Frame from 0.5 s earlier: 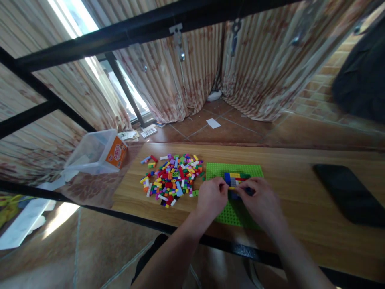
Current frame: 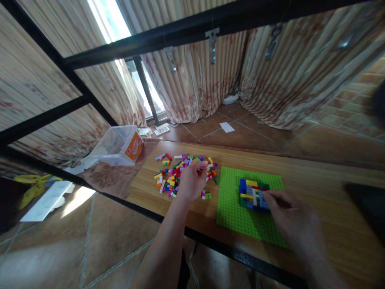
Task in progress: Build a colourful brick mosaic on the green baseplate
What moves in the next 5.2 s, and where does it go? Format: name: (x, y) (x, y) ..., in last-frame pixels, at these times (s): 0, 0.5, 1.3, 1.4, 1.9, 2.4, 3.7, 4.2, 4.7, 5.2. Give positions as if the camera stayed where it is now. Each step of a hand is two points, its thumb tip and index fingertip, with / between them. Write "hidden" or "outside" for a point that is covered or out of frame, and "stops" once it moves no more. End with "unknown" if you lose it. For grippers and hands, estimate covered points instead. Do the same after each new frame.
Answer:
long white brick: (178, 157) (178, 157) (178, 157) hidden hidden hidden (279, 181) (270, 185) (266, 186) (276, 196)
small purple brick: (184, 156) (184, 156) (184, 156) (184, 156) (182, 156) (180, 155) (216, 180) (210, 176) (211, 176) hidden
left hand: (203, 172)/(209, 170) (171, 173)/(178, 170) (183, 164)/(184, 161) (184, 164)/(185, 161) (182, 160)/(186, 153) (182, 154)/(184, 150) (230, 179)/(232, 184) (218, 175)/(220, 181) (216, 176)/(217, 174) (244, 196)/(243, 193)
right hand: (265, 195)/(264, 196) (266, 194)/(267, 196) (264, 194)/(266, 196) (264, 194)/(265, 196) (261, 194)/(260, 197) (258, 193)/(257, 196) (284, 189)/(280, 183) (277, 193)/(272, 186) (272, 193)/(268, 186) (269, 194)/(265, 192)

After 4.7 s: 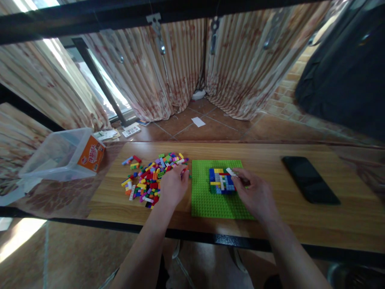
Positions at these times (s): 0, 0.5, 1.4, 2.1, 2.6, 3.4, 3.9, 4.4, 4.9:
long white brick: (231, 172) (239, 179) (230, 180) (231, 178) (233, 178) (227, 177) (224, 176) (234, 178) (244, 180)
left hand: (187, 172)/(188, 170) (213, 185)/(213, 182) (213, 185)/(215, 187) (213, 186)/(215, 188) (213, 185)/(214, 184) (210, 187)/(214, 187) (209, 187)/(213, 187) (213, 183)/(214, 183) (216, 185)/(215, 187)
right hand: (234, 177)/(231, 172) (231, 179)/(229, 178) (222, 182)/(220, 183) (221, 179)/(219, 181) (224, 180)/(224, 180) (220, 179)/(219, 182) (215, 179)/(215, 182) (233, 173)/(234, 177) (245, 172)/(243, 171)

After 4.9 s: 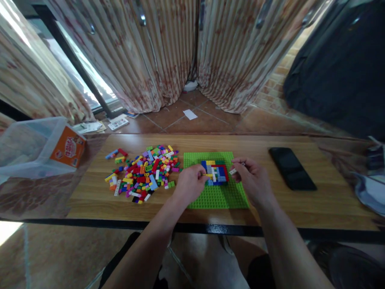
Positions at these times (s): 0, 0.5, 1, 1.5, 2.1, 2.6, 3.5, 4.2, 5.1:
long yellow brick: (208, 176) (200, 168) (203, 172) (205, 173) (238, 157) (244, 156) (227, 166) (208, 175) (209, 176)
long white brick: (233, 172) (231, 176) (228, 178) (231, 171) (250, 164) hidden hidden (222, 176) (224, 173)
left hand: (206, 178)/(205, 179) (198, 170)/(197, 175) (201, 172)/(199, 176) (201, 174)/(201, 177) (203, 179)/(202, 181) (203, 181)/(200, 187) (202, 180)/(199, 186) (204, 175)/(205, 177) (205, 176)/(206, 178)
right hand: (233, 164)/(232, 163) (228, 165)/(227, 165) (226, 170)/(222, 167) (219, 171)/(215, 167) (238, 159)/(234, 160) (245, 159)/(239, 160) (233, 168)/(225, 167) (212, 176)/(209, 174) (216, 173)/(213, 172)

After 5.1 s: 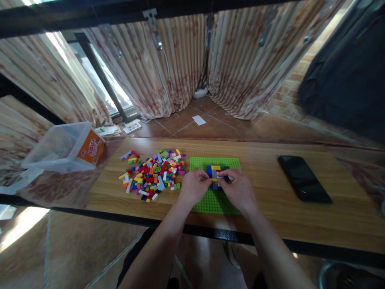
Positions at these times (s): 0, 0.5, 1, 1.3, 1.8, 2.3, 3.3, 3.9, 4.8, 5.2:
long white brick: (229, 178) (228, 178) (228, 177) (233, 178) (243, 178) (243, 180) (244, 179) (244, 179) (234, 178) (230, 178)
small purple brick: hidden hidden hidden hidden (201, 171) (202, 171) (207, 173) (208, 170) (210, 174) (212, 174)
left hand: (210, 180)/(211, 182) (210, 181)/(211, 183) (211, 180)/(210, 181) (212, 179)/(210, 180) (201, 170)/(205, 166) (203, 175)/(207, 168) (207, 174)/(213, 174) (205, 176)/(211, 169) (204, 174)/(208, 166) (205, 174)/(209, 175)
right hand: (220, 178)/(218, 176) (219, 177)/(218, 177) (220, 177)/(217, 177) (220, 176)/(218, 176) (239, 165)/(236, 162) (238, 168)/(234, 164) (240, 169)/(235, 166) (238, 169)/(234, 166) (235, 169)/(231, 167) (221, 175)/(216, 170)

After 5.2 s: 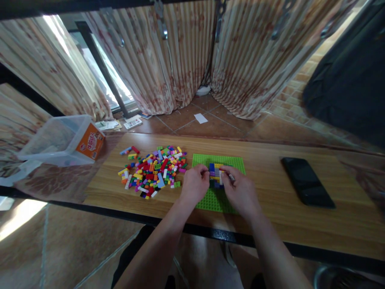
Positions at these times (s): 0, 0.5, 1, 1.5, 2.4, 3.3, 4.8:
long white brick: (232, 177) (227, 168) (224, 165) (216, 169) hidden (241, 172) (231, 174)
left hand: (207, 173)/(210, 174) (224, 178)/(227, 180) (198, 164)/(203, 161) (205, 162)/(210, 159) (220, 171)/(230, 167) (208, 171)/(209, 167) (180, 167)/(181, 167)
right hand: (223, 174)/(218, 169) (222, 169)/(220, 162) (220, 167)/(217, 167) (212, 171)/(210, 169) (217, 173)/(215, 176) (244, 164)/(247, 158) (231, 166)/(233, 161)

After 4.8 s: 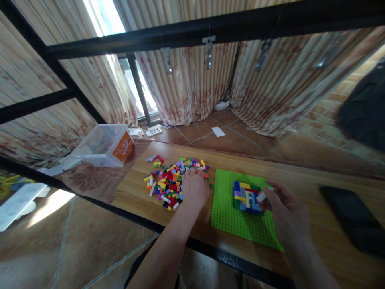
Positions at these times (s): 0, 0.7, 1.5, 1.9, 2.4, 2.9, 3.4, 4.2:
long white brick: (261, 197) (260, 196) (276, 204) (273, 207) (271, 206) (272, 205) (271, 204) (274, 202)
left hand: (203, 180)/(204, 180) (246, 189)/(244, 193) (240, 189)/(240, 192) (240, 191)/(241, 196) (238, 193)/(240, 196) (237, 193)/(239, 196) (238, 194)/(240, 198) (200, 182)/(206, 181)
right hand: (263, 188)/(263, 182) (246, 195)/(243, 187) (257, 202)/(255, 200) (253, 203)/(249, 201) (252, 203)/(251, 201) (254, 202)/(254, 201) (254, 200)/(254, 201) (256, 196)/(255, 198)

